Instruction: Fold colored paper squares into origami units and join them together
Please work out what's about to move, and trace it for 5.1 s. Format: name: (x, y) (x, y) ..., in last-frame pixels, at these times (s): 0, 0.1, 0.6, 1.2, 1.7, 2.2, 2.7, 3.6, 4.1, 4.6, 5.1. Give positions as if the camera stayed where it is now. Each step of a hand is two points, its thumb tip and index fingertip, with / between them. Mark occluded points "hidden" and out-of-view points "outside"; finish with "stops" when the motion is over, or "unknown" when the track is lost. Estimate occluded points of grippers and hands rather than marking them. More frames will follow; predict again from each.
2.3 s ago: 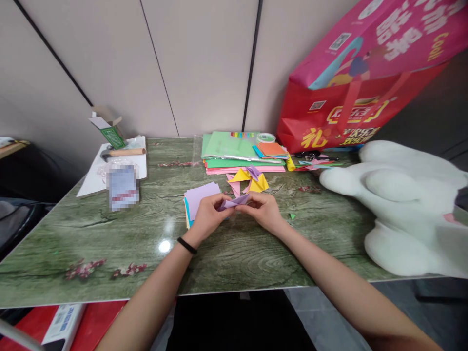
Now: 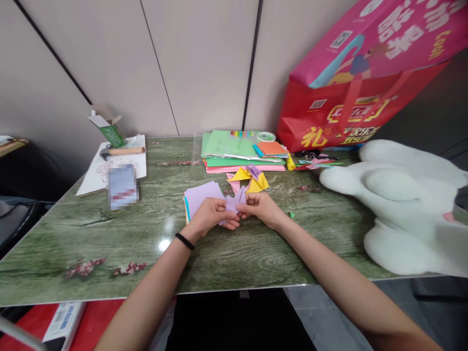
purple folded origami piece: (235, 202) (235, 202) (236, 200) (235, 202) (239, 204) (236, 202) (231, 202) (232, 199) (236, 200) (237, 195) (238, 192)
left hand: (243, 217)/(234, 214) (243, 216)/(232, 215) (242, 217)/(240, 210) (243, 214)/(238, 212) (247, 217)/(240, 218) (246, 212)/(238, 214) (239, 208)/(233, 217) (242, 206)/(237, 209) (241, 206)/(237, 200) (228, 204)/(236, 205) (231, 205)/(237, 201)
right hand: (235, 208)/(237, 208) (235, 209)/(237, 207) (237, 206)/(240, 203) (233, 208)/(235, 207) (234, 207)/(234, 207) (241, 196)/(238, 203) (242, 199)/(235, 188) (237, 207)/(238, 195) (245, 190)/(243, 194) (242, 198)/(246, 192) (248, 192)/(248, 183)

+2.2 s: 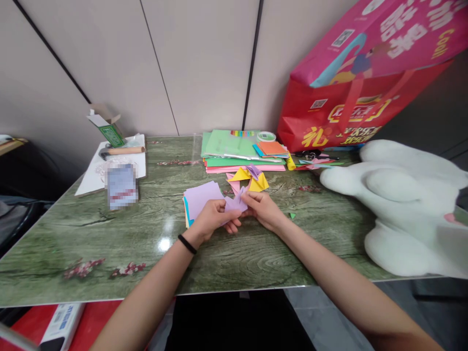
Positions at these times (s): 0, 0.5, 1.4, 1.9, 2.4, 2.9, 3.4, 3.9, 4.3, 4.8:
purple folded origami piece: (235, 203) (231, 202) (232, 200) (235, 201) (237, 196) (238, 192) (237, 189) (233, 189) (236, 190) (230, 196)
left hand: (246, 213)/(237, 214) (239, 208)/(233, 218) (242, 206)/(236, 210) (241, 207)/(236, 201) (228, 204)/(236, 205) (230, 205)/(236, 201) (228, 195)/(233, 191) (225, 200)/(233, 194) (230, 198)/(233, 196) (232, 194)/(232, 195)
right hand: (240, 197)/(238, 203) (241, 200)/(235, 189) (237, 208)/(238, 196) (245, 191)/(242, 195) (241, 199)/(246, 192) (248, 193)/(248, 183) (249, 192)/(247, 180) (244, 199)/(244, 185) (241, 200)/(240, 194) (243, 196)/(242, 189)

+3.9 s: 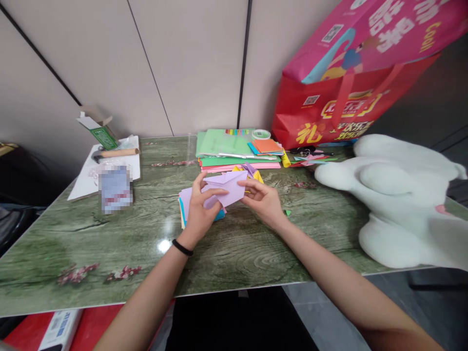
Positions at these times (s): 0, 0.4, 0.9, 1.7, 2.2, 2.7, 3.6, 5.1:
purple folded origami piece: (227, 188) (230, 190) (225, 196) (224, 200) (224, 203) (227, 204) (225, 195) (227, 201)
left hand: (220, 200)/(227, 194) (224, 198)/(228, 196) (226, 194)/(227, 195) (223, 195)/(223, 194) (223, 194)/(216, 183) (222, 192)/(222, 194) (221, 193)/(214, 192) (223, 194)/(219, 196)
right hand: (238, 198)/(238, 184) (235, 199)/(235, 193) (237, 195)/(237, 188) (236, 198)/(231, 197) (236, 198)/(236, 201) (236, 199)/(236, 201) (239, 199)/(231, 195) (241, 197)/(238, 190)

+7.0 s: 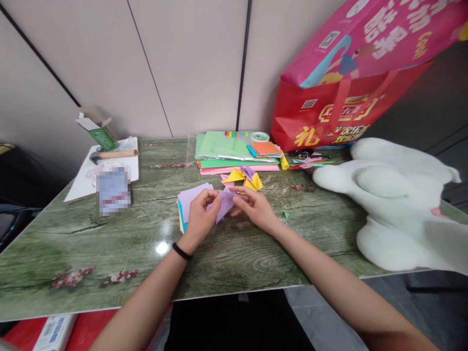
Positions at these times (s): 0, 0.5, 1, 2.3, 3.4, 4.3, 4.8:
purple folded origami piece: (225, 202) (232, 196) (231, 197) (225, 208) (226, 211) (230, 200) (226, 198)
left hand: (222, 197)/(221, 199) (226, 204)/(230, 203) (223, 199)/(224, 199) (224, 200)/(223, 203) (229, 202)/(226, 205) (236, 211)/(232, 210) (234, 208)/(230, 208)
right hand: (233, 200)/(228, 191) (240, 192)/(238, 186) (240, 192)/(237, 188) (230, 208)/(228, 203) (230, 216)/(229, 218) (230, 211)/(240, 199) (233, 205)/(237, 201)

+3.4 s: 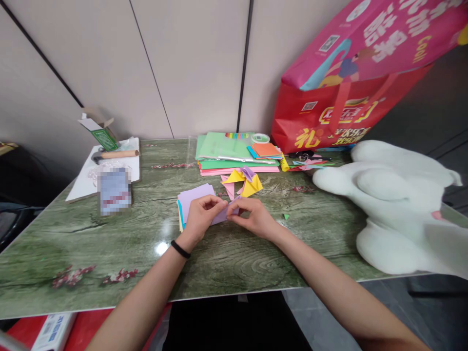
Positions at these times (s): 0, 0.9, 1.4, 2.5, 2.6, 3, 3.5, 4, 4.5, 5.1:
purple folded origami piece: (225, 212) (229, 200) (226, 199) (232, 204) (227, 199) (228, 197) (231, 192) (246, 184) (250, 180) (248, 176)
left hand: (228, 203)/(226, 206) (235, 212)/(231, 211) (233, 209)/(229, 209) (240, 214)/(234, 214) (236, 208)/(230, 208) (236, 208)/(232, 212) (231, 203)/(228, 212) (213, 196)/(208, 196) (220, 221)/(215, 202) (218, 227)/(215, 206)
right hand: (229, 216)/(228, 218) (230, 212)/(239, 200) (232, 206)/(236, 201) (232, 203)/(233, 200) (229, 208)/(231, 205) (229, 207)/(232, 209) (231, 202)/(235, 207) (239, 193)/(244, 196) (247, 185)/(246, 194) (228, 206)/(226, 208)

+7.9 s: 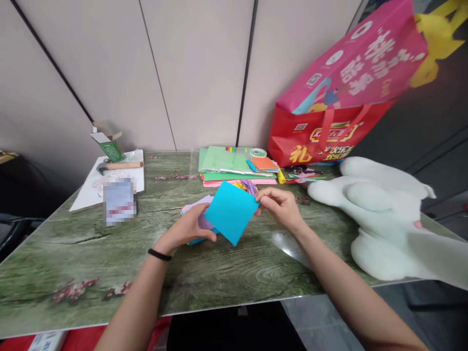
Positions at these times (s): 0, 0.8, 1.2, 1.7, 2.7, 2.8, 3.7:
blue paper square: (232, 212) (245, 234) (242, 252) stops
blue paper square: hidden (206, 199) (224, 207) (226, 208) (229, 215) stops
right hand: (257, 201)/(257, 204) (257, 224)/(246, 214) (239, 233)/(235, 204) (232, 233)/(227, 205) (234, 212)/(235, 206) stops

